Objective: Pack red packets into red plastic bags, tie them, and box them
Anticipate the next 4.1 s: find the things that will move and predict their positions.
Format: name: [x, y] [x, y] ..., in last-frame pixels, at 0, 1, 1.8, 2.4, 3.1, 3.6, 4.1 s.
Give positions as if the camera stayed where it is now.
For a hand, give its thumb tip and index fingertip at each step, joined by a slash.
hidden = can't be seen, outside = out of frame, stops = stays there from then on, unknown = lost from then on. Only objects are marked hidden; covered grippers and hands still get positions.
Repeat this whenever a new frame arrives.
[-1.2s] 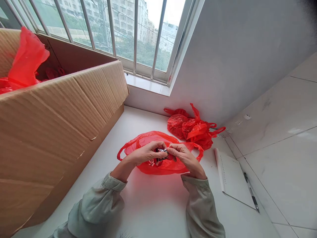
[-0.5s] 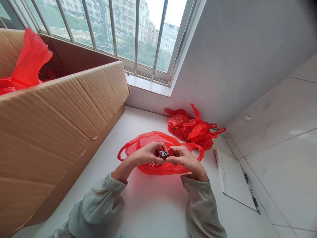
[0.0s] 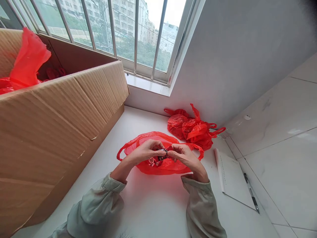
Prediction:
red plastic bag: [160, 161] [160, 161] [160, 161] [160, 161] [160, 161] [164, 155] [163, 161]
small dark red, black and white packet: [164, 153] [165, 152] [166, 149] [168, 146] [160, 149] hidden hidden
left hand: [169, 155]/[165, 156] [170, 152]/[166, 154] [170, 154]/[165, 150] [164, 150]/[162, 147] [160, 147]/[166, 147] unknown
right hand: [167, 152]/[171, 157] [167, 147]/[172, 156] [169, 149]/[176, 156] [173, 143]/[179, 151] [175, 148]/[170, 148] [172, 153]/[171, 149] [168, 154]/[167, 155]

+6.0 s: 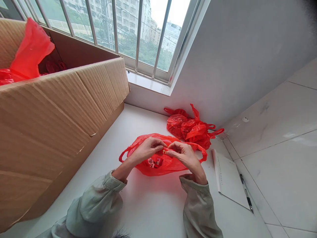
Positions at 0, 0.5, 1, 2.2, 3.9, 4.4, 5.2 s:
red plastic bag: [161, 161] [161, 161] [161, 161] [167, 149] [163, 168] [168, 185] [168, 164]
left hand: [168, 146]/[168, 152] [161, 149]/[164, 148] [157, 147]/[168, 147] [138, 125]/[136, 121] [149, 139]/[154, 129] [146, 226]/[176, 169] [170, 141]/[162, 145]
right hand: [167, 151]/[167, 153] [168, 149]/[167, 151] [170, 148]/[168, 145] [209, 150]/[209, 152] unknown

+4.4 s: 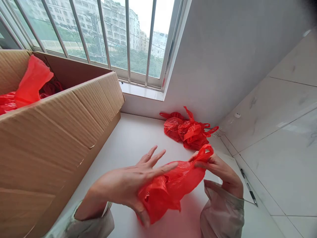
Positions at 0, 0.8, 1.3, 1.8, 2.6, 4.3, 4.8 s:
red plastic bag: [168, 187] [165, 167] [169, 178] [165, 201] [164, 179] [157, 161] [155, 165]
left hand: [150, 230]/[174, 171] [165, 145]/[159, 149] [176, 181]/[177, 189] [174, 153]/[182, 183] [160, 167]/[174, 167] [135, 151]/[130, 160] [136, 154]/[136, 143]

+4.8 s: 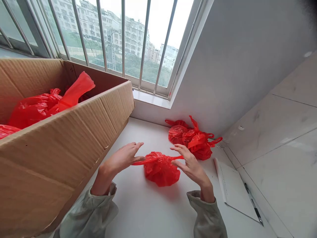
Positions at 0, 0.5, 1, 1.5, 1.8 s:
left hand: [145, 157]/[144, 146] [153, 160]/[155, 162] [153, 159]/[152, 160] [155, 160]/[156, 160] [146, 172]/[155, 156]
right hand: [175, 161]/[171, 151] [175, 160]/[175, 154] [178, 169]/[180, 179] [182, 178]/[181, 175] [178, 153]/[176, 152]

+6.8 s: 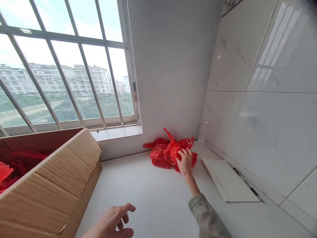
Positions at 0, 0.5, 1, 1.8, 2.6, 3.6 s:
red plastic bag: [177, 153] [152, 189] [147, 198] [149, 204] [145, 197] [149, 194]
right hand: [177, 156]/[175, 154] [161, 164]/[160, 164] [150, 180]/[147, 174] [154, 193]/[155, 188] [163, 175]/[163, 178] [163, 173]/[166, 176]

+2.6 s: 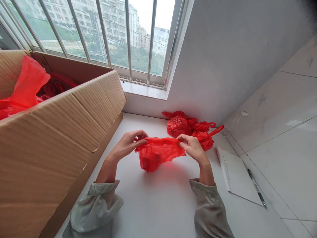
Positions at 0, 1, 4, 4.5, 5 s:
left hand: [149, 140]/[147, 143] [149, 141]/[146, 143] [141, 166]/[140, 167] [143, 159]/[142, 161] unknown
right hand: [178, 143]/[176, 144] [178, 140]/[180, 144] [172, 168]/[163, 174] [169, 170]/[166, 176] [164, 161]/[162, 163]

